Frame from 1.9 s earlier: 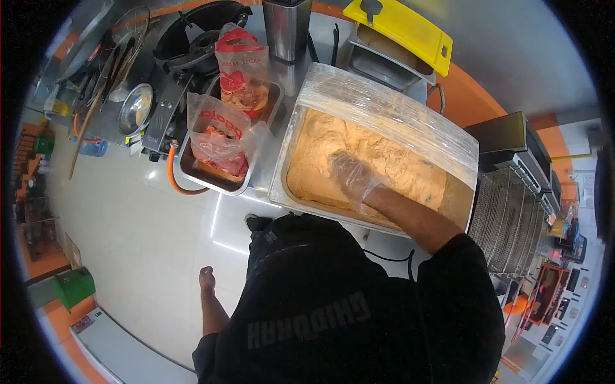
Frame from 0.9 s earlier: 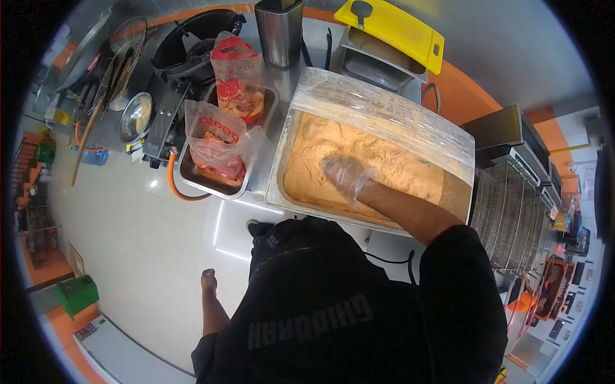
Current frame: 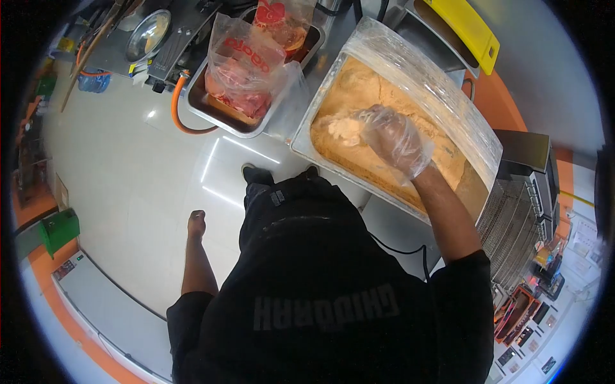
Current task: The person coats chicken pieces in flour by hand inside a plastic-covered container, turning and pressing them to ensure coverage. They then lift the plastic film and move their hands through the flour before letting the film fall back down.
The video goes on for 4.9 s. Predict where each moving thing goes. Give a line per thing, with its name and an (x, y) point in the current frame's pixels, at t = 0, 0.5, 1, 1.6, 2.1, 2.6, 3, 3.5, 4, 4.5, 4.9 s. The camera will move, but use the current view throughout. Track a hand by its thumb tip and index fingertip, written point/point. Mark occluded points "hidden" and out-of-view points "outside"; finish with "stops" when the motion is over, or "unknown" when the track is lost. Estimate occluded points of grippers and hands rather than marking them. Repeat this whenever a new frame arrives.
large flour-coated chicken piece: (346, 130) (342, 119) (352, 117) (375, 117) (372, 119) (369, 121) (366, 123) (366, 123) (366, 123) (363, 126) (375, 121)
left hand: (204, 213)/(204, 211) (269, 181)/(263, 172) (233, 190)/(224, 184) (212, 228)/(209, 231) (214, 215)/(208, 215) unknown
right hand: (371, 130)/(372, 119) (361, 133)/(372, 132) (352, 111)/(354, 113) (393, 121)/(392, 103) (354, 130)/(353, 119) (325, 145)/(324, 147) (379, 112)/(378, 111) (383, 98)/(384, 96) (374, 104)/(377, 99) (369, 125)/(371, 128) (394, 129)/(390, 113)

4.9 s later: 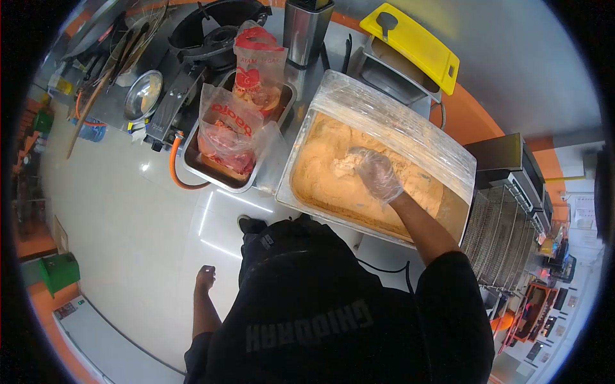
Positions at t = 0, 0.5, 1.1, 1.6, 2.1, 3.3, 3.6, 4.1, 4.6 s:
large flour-coated chicken piece: (346, 165) (347, 163) (359, 153) (357, 166) (342, 165) (336, 186) (349, 193) (349, 180) (340, 168)
right hand: (362, 169)/(357, 156) (364, 167)/(359, 155) (372, 162)/(370, 156) (370, 171)/(364, 160) (375, 189)/(370, 176) (322, 182)/(337, 178) (344, 188)/(347, 182) (362, 172)/(361, 165) (365, 159)/(370, 153)

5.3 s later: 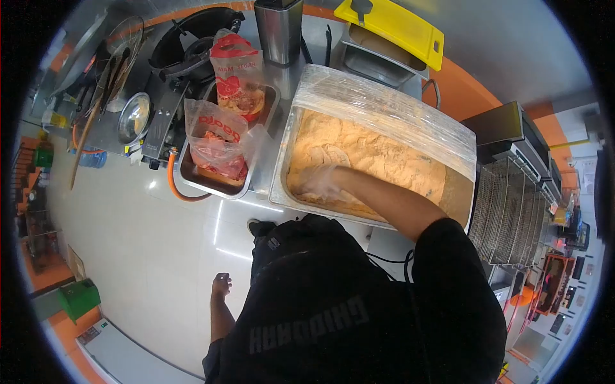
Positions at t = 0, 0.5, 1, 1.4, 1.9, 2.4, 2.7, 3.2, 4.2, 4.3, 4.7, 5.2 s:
large flour-coated chicken piece: (331, 158) (325, 156) (327, 157) (324, 167) (331, 160) (324, 136) (334, 148) (325, 149) (327, 157) (327, 158) (332, 157) (340, 150)
right hand: (314, 195)/(312, 187) (338, 154)/(333, 148) (332, 152)/(338, 153) (320, 169)/(320, 168) (333, 120)/(334, 106) (339, 137)/(337, 127) (354, 145)/(345, 136) (359, 158)/(355, 152) (341, 155)/(336, 139) (342, 161)/(337, 147) (358, 154)/(346, 147) (350, 153)/(345, 149)

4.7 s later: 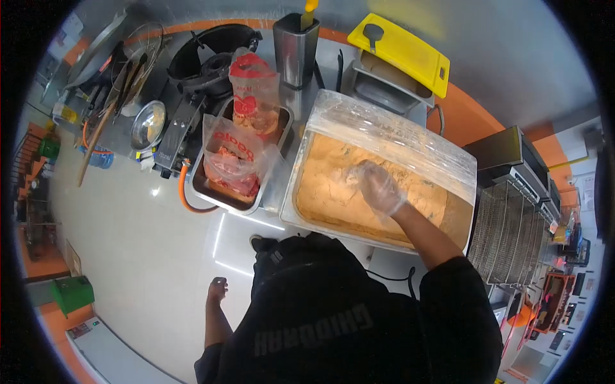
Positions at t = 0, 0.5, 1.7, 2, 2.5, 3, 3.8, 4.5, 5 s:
large flour-coated chicken piece: (341, 180) (349, 174) (342, 156) stops
right hand: (365, 178)/(354, 171) (358, 178)/(353, 173) (339, 185)/(343, 184) (332, 198)/(339, 189) (368, 192)/(377, 191) (316, 210)/(310, 202) (334, 147)/(338, 141) (356, 153)/(359, 143) (359, 158)/(354, 150)

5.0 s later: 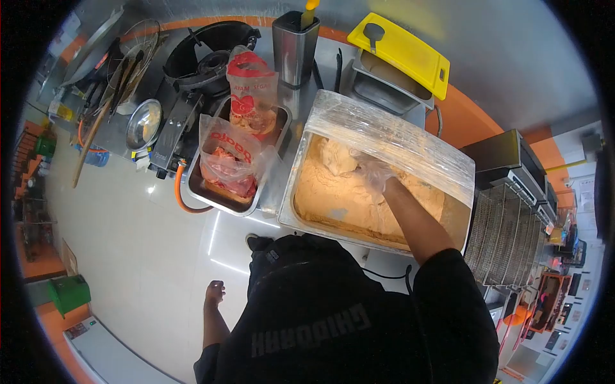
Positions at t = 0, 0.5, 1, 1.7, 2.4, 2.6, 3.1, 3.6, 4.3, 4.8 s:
right hand: (358, 159)/(352, 151) (341, 193)/(333, 186) (331, 207)/(322, 194) (360, 167)/(353, 162) (369, 171)/(375, 165) (366, 189)/(374, 191) (380, 175)/(380, 173) (382, 186)/(386, 183) (374, 188)/(375, 181) (380, 171)/(380, 164)

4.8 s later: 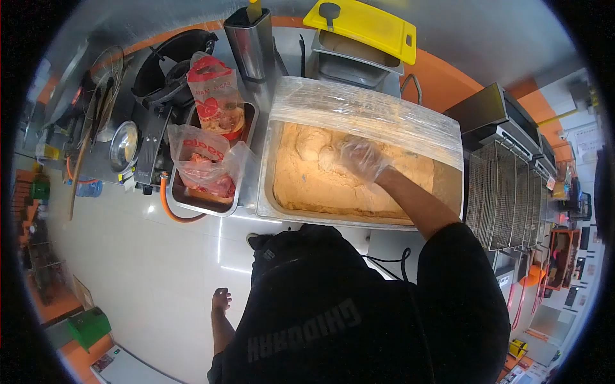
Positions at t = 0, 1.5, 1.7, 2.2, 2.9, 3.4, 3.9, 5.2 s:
small flour-coated chicken piece: (332, 158) (304, 167) (308, 169) (314, 170) (317, 177) (316, 170) (316, 180) (319, 171)
right hand: (356, 147)/(356, 140) (307, 165)/(300, 162) (310, 171)/(312, 170) (324, 175)/(314, 165) (322, 210)/(320, 203) (319, 175)/(311, 166) (318, 175)/(319, 173) (326, 195)/(331, 193)

